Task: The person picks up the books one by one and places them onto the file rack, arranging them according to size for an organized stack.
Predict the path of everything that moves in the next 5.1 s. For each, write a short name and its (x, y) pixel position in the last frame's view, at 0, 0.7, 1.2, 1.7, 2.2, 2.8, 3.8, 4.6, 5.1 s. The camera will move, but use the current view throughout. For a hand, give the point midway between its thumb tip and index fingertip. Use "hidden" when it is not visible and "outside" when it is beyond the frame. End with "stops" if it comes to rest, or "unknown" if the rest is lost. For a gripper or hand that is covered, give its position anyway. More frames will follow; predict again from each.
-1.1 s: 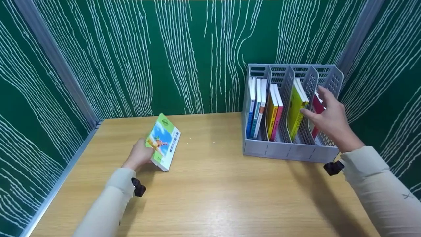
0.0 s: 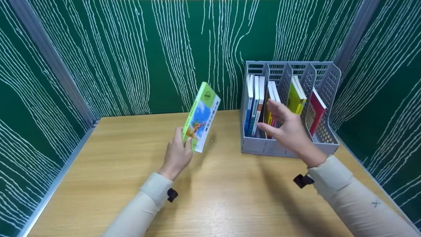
green children's book with a cartoon cover: (201, 117) (227, 122) (238, 125) (244, 126) (251, 120) (291, 103) (355, 85) (348, 99) (332, 104)
left hand: (199, 132) (220, 142) (229, 145) (229, 146) (234, 144) (216, 138) (189, 137) (185, 144) (184, 146)
right hand: (270, 111) (251, 123) (250, 122) (255, 122) (268, 120) (307, 105) (366, 94) (354, 102) (340, 109)

